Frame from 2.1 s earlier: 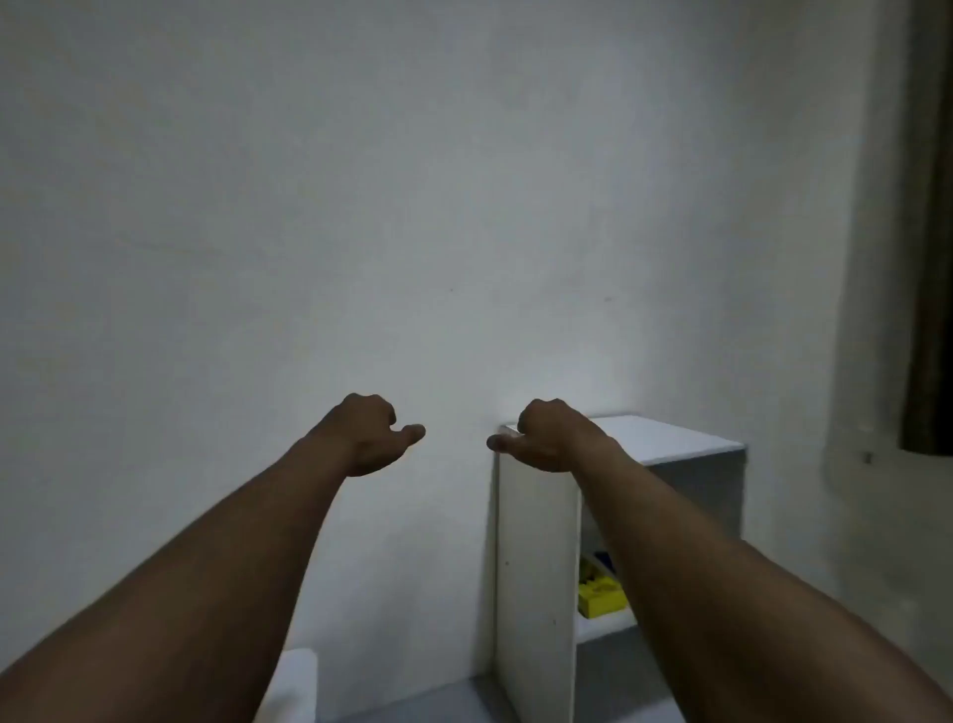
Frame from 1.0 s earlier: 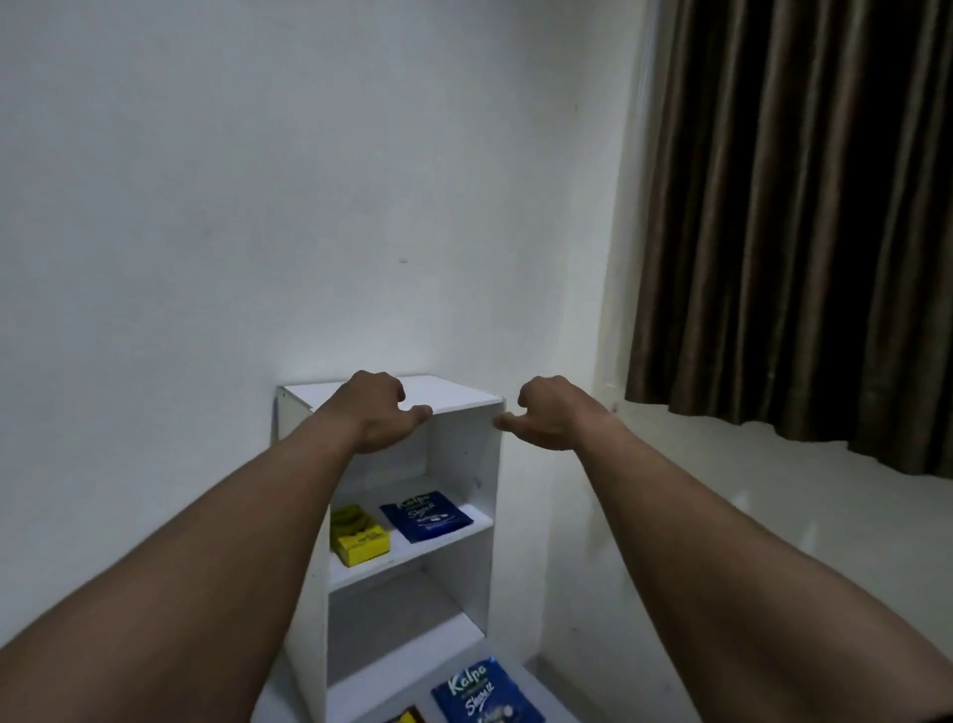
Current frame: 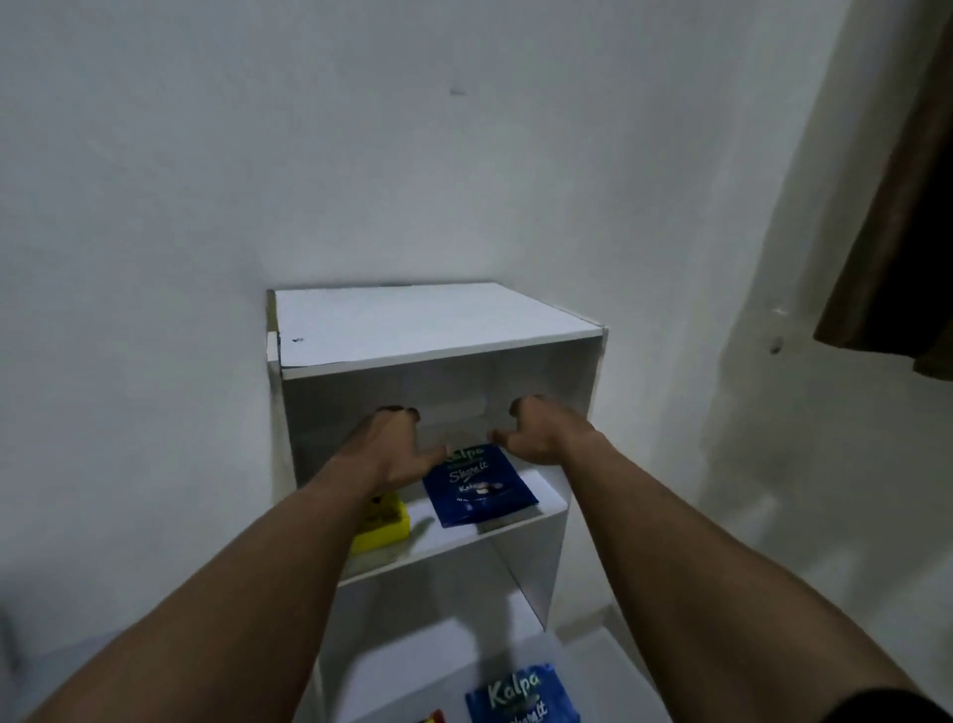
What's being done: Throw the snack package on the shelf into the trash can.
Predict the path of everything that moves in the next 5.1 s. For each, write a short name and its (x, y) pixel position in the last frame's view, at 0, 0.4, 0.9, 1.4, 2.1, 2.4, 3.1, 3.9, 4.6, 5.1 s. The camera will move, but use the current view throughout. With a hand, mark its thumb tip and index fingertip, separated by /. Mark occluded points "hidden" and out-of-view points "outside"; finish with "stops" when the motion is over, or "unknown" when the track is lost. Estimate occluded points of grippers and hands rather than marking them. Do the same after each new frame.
yellow snack box: (381, 520) (381, 520) (381, 520) (367, 514) (397, 478) (433, 496) (765, 716) outside outside outside
blue Kalpa snack pouch: (478, 483) (478, 483) (478, 483) (475, 496) (495, 479) (557, 486) outside outside hidden hidden
left hand: (452, 448)/(416, 431) (426, 461)/(386, 436) (403, 476)/(354, 444) (403, 482)/(340, 438) (391, 444)/(390, 433) (429, 471)/(433, 421) outside/(828, 642) outside outside outside/(595, 707)
right hand: (489, 435)/(512, 426) (468, 461)/(477, 439) (466, 485)/(464, 432) (478, 476)/(478, 445) (503, 424)/(480, 410) (577, 433)/(540, 412) outside outside outside outside/(748, 691)

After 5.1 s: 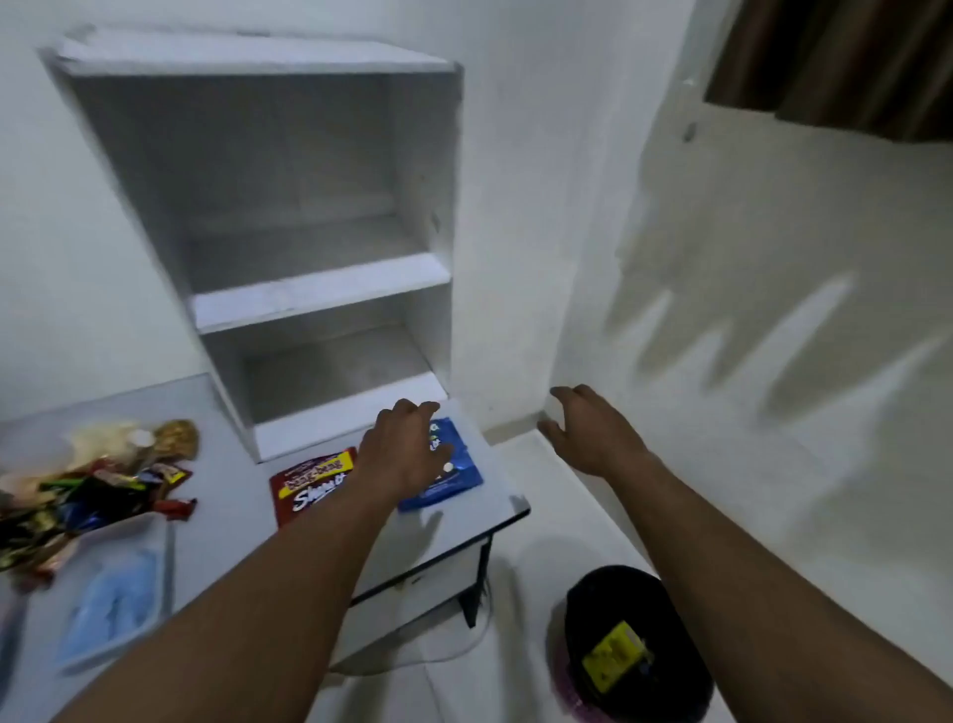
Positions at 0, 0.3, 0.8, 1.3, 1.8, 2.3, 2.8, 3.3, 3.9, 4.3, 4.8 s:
blue Kalpa snack pouch: (448, 465) (448, 465) (448, 465) (448, 465) (426, 471) (424, 435) (554, 417) (756, 548) (695, 621) (658, 648) (658, 648)
red Beng-Beng snack pouch: (313, 486) (313, 486) (313, 486) (313, 486) (317, 495) (317, 445) (438, 398) (631, 489) (618, 586) (610, 648) (610, 648)
left hand: (451, 444)/(435, 402) (336, 450)/(314, 421) (334, 475)/(313, 447) (328, 491)/(287, 457) (315, 487)/(281, 463) (299, 424)/(299, 387) (429, 364)/(438, 326) (652, 453)/(661, 424) (642, 556)/(643, 539) (640, 587)/(635, 569) (613, 481)/(608, 457)
right hand: (543, 419)/(558, 388) (427, 413)/(439, 388) (415, 443)/(420, 419) (422, 463)/(420, 422) (433, 429)/(411, 422) (428, 395)/(409, 384) (576, 376)/(559, 352) (808, 516)/(785, 481) (714, 603)/(702, 586) (703, 614)/(696, 606) (677, 495)/(687, 483)

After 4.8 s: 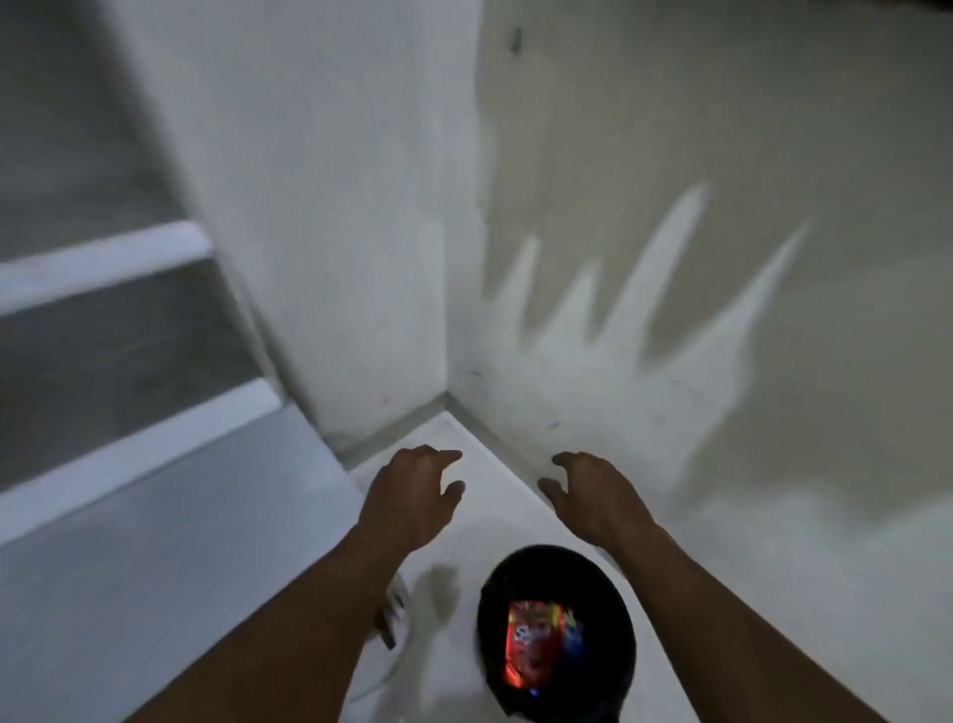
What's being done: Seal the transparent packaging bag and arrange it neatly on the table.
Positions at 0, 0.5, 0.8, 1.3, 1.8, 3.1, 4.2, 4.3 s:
left hand: (461, 478)/(458, 447) outside outside outside outside outside outside unknown
right hand: (542, 478)/(556, 457) (3, 486)/(128, 421) outside outside outside outside outside unknown

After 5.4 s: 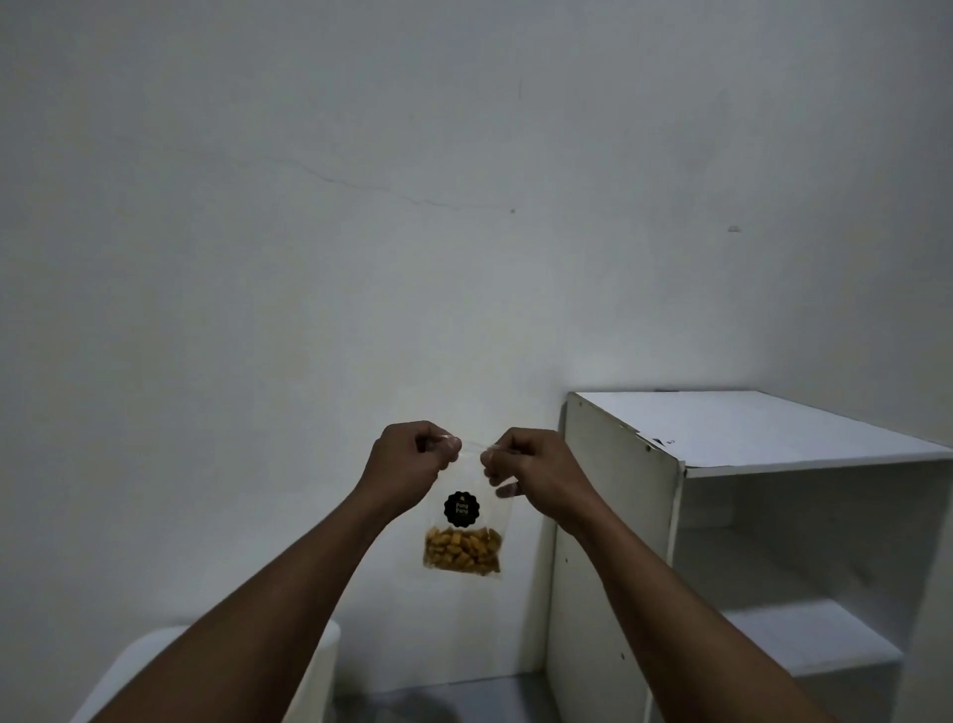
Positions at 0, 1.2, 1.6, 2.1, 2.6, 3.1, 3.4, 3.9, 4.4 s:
small clear bag of nuts: (465, 514) (460, 514) (446, 504) (442, 512) (452, 510) (452, 511) (448, 520) (447, 521) (463, 513)
left hand: (456, 441)/(457, 449) (446, 445)/(448, 452) (424, 437)/(426, 449) (439, 443)/(440, 455) (449, 444)/(449, 451) (440, 442)/(443, 450) (450, 446)/(450, 454) (435, 444)/(438, 453) (446, 436)/(434, 463)
right hand: (489, 459)/(487, 467) (475, 450)/(474, 458) (471, 447)/(469, 453) (474, 450)/(471, 460) (478, 449)/(477, 459) (478, 455)/(475, 462) (475, 457)/(474, 465) (478, 461)/(478, 472) (474, 460)/(469, 481)

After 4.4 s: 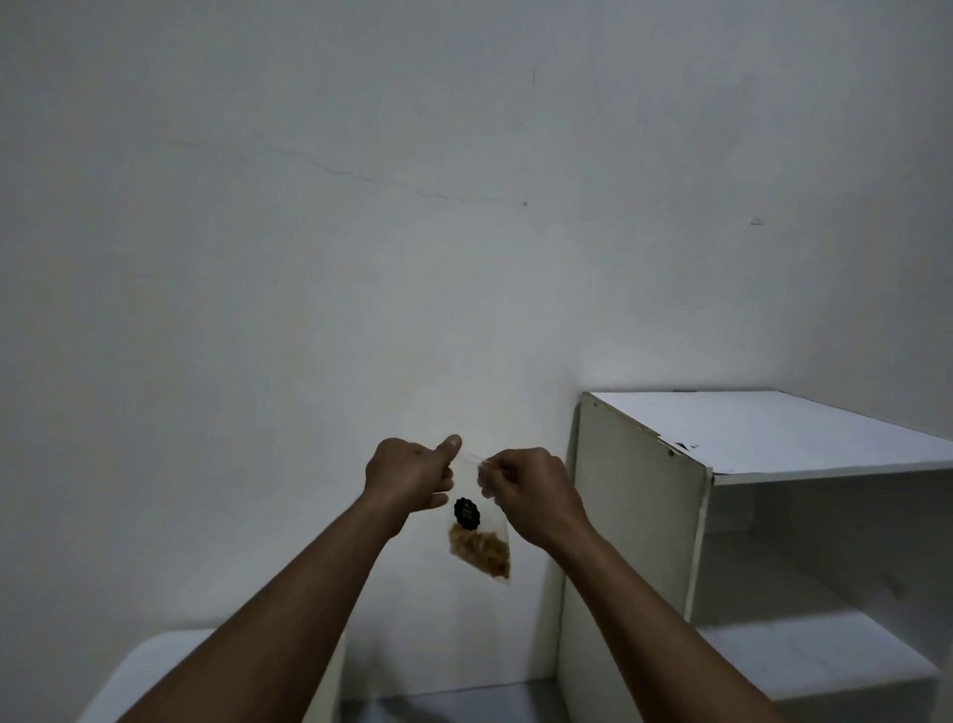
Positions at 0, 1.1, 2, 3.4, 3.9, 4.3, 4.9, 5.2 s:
small clear bag of nuts: (475, 522) (456, 551) (499, 619) (485, 672) stops
clear bag of yellow snack sticks: hidden outside outside outside outside outside (462, 690) (476, 640)
left hand: (457, 440)/(445, 468) (454, 483)/(461, 491) (477, 606)/(478, 609) (468, 676)/(462, 669) outside/(397, 708) outside/(392, 718) (452, 637)/(453, 626) (468, 559)/(452, 552)
right hand: (486, 466)/(481, 487) (463, 494)/(472, 502) (524, 612)/(518, 608) (513, 661)/(518, 644) outside/(453, 706) outside (480, 669)/(468, 674) (503, 605)/(490, 613)

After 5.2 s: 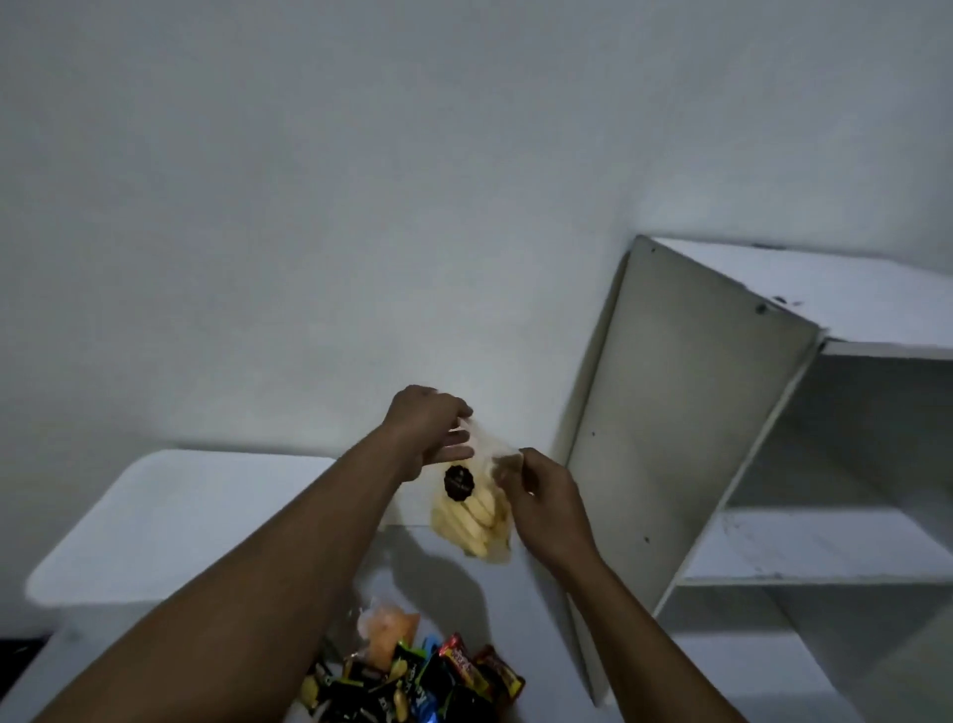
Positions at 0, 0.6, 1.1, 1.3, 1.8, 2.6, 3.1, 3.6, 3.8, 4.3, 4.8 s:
clear bag of yellow snack sticks: (471, 495) (477, 433) (418, 438) (434, 433) (453, 453) (488, 379) (485, 354) (501, 351) (477, 341) (479, 340) (473, 359)
left hand: (471, 410)/(454, 400) (452, 311)/(453, 320) (430, 294)/(425, 301) (430, 294)/(430, 301) (442, 322)/(439, 329) (487, 276)/(484, 289) (479, 251)/(478, 260) (496, 250)/(499, 260) (477, 230)/(481, 245) (471, 223)/(482, 233) (477, 243)/(477, 257)
right hand: (506, 461)/(491, 467) (530, 341)/(523, 347) (492, 312)/(490, 324) (488, 302)/(484, 318) (471, 320)/(473, 339) (549, 286)/(553, 295) (553, 264)/(549, 275) (561, 249)/(558, 261) (561, 249)/(557, 261) (532, 247)/(528, 261) (520, 267)/(516, 274)

